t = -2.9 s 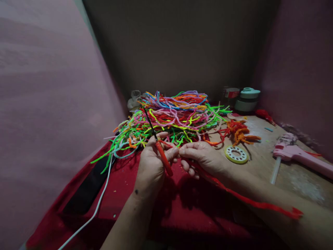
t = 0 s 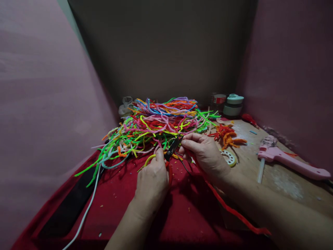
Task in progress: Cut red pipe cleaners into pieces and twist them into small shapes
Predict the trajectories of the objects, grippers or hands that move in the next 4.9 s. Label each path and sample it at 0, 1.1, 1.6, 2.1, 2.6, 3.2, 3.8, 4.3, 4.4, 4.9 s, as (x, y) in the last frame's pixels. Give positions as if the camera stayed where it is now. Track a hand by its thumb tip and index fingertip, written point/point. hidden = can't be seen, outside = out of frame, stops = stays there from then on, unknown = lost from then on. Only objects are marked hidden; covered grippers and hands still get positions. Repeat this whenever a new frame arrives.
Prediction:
scissors with red and yellow handles: (168, 155) (148, 150) (145, 154) (146, 156) hidden hidden (130, 167) stops
red pipe cleaner: (217, 197) (214, 189) (213, 190) (209, 190) (203, 187) (192, 171) (146, 152) (148, 133) (148, 132) (145, 135)
left hand: (166, 163)/(166, 149) (154, 158)/(150, 153) (147, 160)/(146, 156) (149, 160)/(149, 158) (175, 143)/(176, 145) (168, 131)/(169, 137) (128, 124)/(127, 130) (151, 127)/(154, 128) (158, 129)/(161, 130) (151, 130)/(153, 130)
right hand: (186, 141)/(187, 142) (187, 138)/(188, 139) (184, 140)/(186, 142) (181, 146)/(181, 145) (179, 151)/(177, 149) (177, 151)/(175, 158) (172, 161)/(170, 170) (176, 151)/(172, 159) (175, 152)/(172, 160) (172, 158)/(171, 166)

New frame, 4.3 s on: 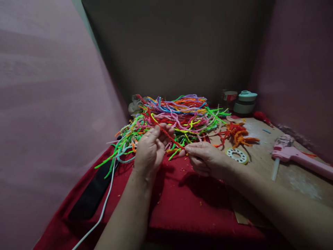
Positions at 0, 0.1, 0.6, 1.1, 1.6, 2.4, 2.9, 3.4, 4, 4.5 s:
red pipe cleaner: (161, 130) (161, 129) (158, 132) (152, 131) (148, 129) (177, 135) (175, 138) (183, 135) (185, 140) (184, 138)
left hand: (164, 124)/(167, 125) (171, 127)/(173, 127) (164, 127)/(166, 127) (158, 127)/(158, 127) (151, 124)/(152, 124) (167, 130)/(169, 127) (158, 125)/(161, 124) (176, 130)/(178, 125) (196, 142)/(193, 136) (191, 138)/(192, 137)
right hand: (188, 147)/(184, 155) (188, 148)/(185, 156) (185, 154)/(184, 162) (186, 149)/(189, 162) (198, 135)/(193, 138) (202, 131)/(197, 132) (202, 131)/(200, 133) (204, 128)/(202, 130) (198, 134)/(194, 131) (195, 138)/(191, 136)

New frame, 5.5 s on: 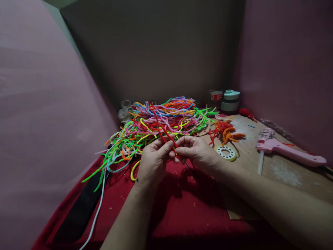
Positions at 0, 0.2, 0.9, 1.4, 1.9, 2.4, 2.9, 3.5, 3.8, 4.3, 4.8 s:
red pipe cleaner: (168, 139) (165, 138) (162, 138) (161, 138) (160, 140) (165, 140) (164, 140) (167, 141) (168, 141) (174, 142) (175, 148)
left hand: (179, 141)/(180, 137) (180, 142)/(181, 141) (175, 139)/(176, 137) (177, 140)/(177, 143) (178, 140)/(175, 148) (180, 142)/(178, 147) (179, 140)/(177, 145) (180, 142)/(177, 150) (180, 142)/(176, 151) (180, 147)/(182, 146) (180, 151)/(176, 156)
right hand: (179, 149)/(180, 147) (179, 148)/(182, 147) (180, 148)/(184, 150) (180, 151)/(182, 148) (178, 151)/(183, 158) (179, 150)/(181, 157) (180, 152)/(182, 156) (181, 153)/(180, 155) (181, 152)/(180, 154) (183, 149)/(184, 151) (183, 154)/(185, 156)

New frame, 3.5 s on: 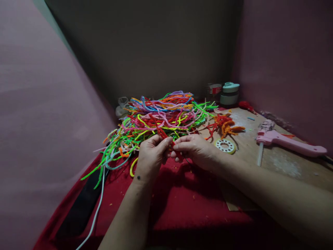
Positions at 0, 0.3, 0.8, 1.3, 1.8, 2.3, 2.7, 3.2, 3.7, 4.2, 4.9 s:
red pipe cleaner: (164, 136) (165, 136) (172, 137) (172, 143) (166, 157) (176, 147) (177, 131) (170, 134) (170, 143) stops
left hand: (177, 137)/(174, 145) (177, 137)/(173, 146) (177, 141)/(180, 141) (177, 145)/(174, 151) (177, 147)/(173, 156) (173, 145)/(173, 146) (180, 136)/(178, 145) (172, 134)/(172, 140) (174, 140)/(173, 147) (173, 139)/(173, 146) (176, 140)/(174, 146)
right hand: (178, 148)/(178, 150) (179, 147)/(178, 149) (181, 143)/(182, 146) (181, 149)/(183, 150) (180, 149)/(179, 154) (177, 144)/(177, 147) (182, 140)/(180, 145) (177, 141)/(179, 147) (182, 136)/(175, 132) (179, 145)/(177, 151) (178, 148)/(178, 153)

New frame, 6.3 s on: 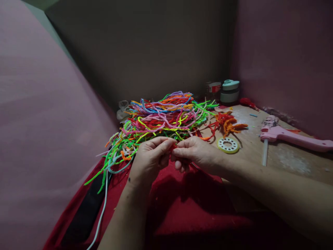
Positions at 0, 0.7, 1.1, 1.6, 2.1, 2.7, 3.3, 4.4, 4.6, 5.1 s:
red pipe cleaner: (173, 148) (173, 149) (174, 149) (173, 148) (176, 136) (179, 139) (181, 138) (177, 142) (177, 142) (181, 140)
left hand: (177, 140)/(178, 142) (176, 140)/(175, 145) (176, 140)/(175, 146) (178, 142)/(176, 148) (180, 139)/(180, 142) (186, 147)/(183, 154) (181, 141)/(181, 144) (182, 150)/(180, 150) (183, 150)/(180, 150) (181, 142)/(182, 138)
right hand: (176, 151)/(178, 160) (176, 154)/(178, 162) (177, 154)/(178, 161) (177, 150)/(180, 158) (180, 141)/(187, 147) (180, 139)/(183, 141) (183, 134)/(187, 137) (182, 149)/(181, 147) (181, 149)/(180, 147) (182, 135)/(186, 137)

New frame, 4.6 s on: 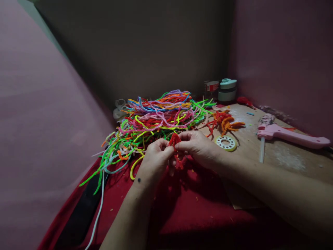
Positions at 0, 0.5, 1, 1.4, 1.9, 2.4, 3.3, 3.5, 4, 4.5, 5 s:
red pipe cleaner: (175, 141) (179, 138) (182, 134) (178, 136) (178, 138) (177, 140) (178, 139) (178, 139) (178, 140) (178, 139) (174, 135)
left hand: (181, 149)/(178, 149) (179, 141)/(180, 137) (183, 146)/(178, 131) (179, 143)/(176, 141) (182, 145)/(184, 146) (181, 140)/(179, 145) (189, 149)/(183, 144) (188, 146)/(182, 144) (186, 148)/(183, 150) (182, 140)/(181, 149) (177, 138)/(177, 144)
right hand: (179, 148)/(178, 145) (180, 133)/(184, 136) (183, 130)/(187, 132) (181, 133)/(186, 137) (181, 137)/(186, 140) (180, 137)/(184, 140) (179, 135)/(184, 138) (179, 135)/(184, 137) (181, 135)/(185, 136) (181, 132)/(185, 137) (181, 137)/(182, 141)

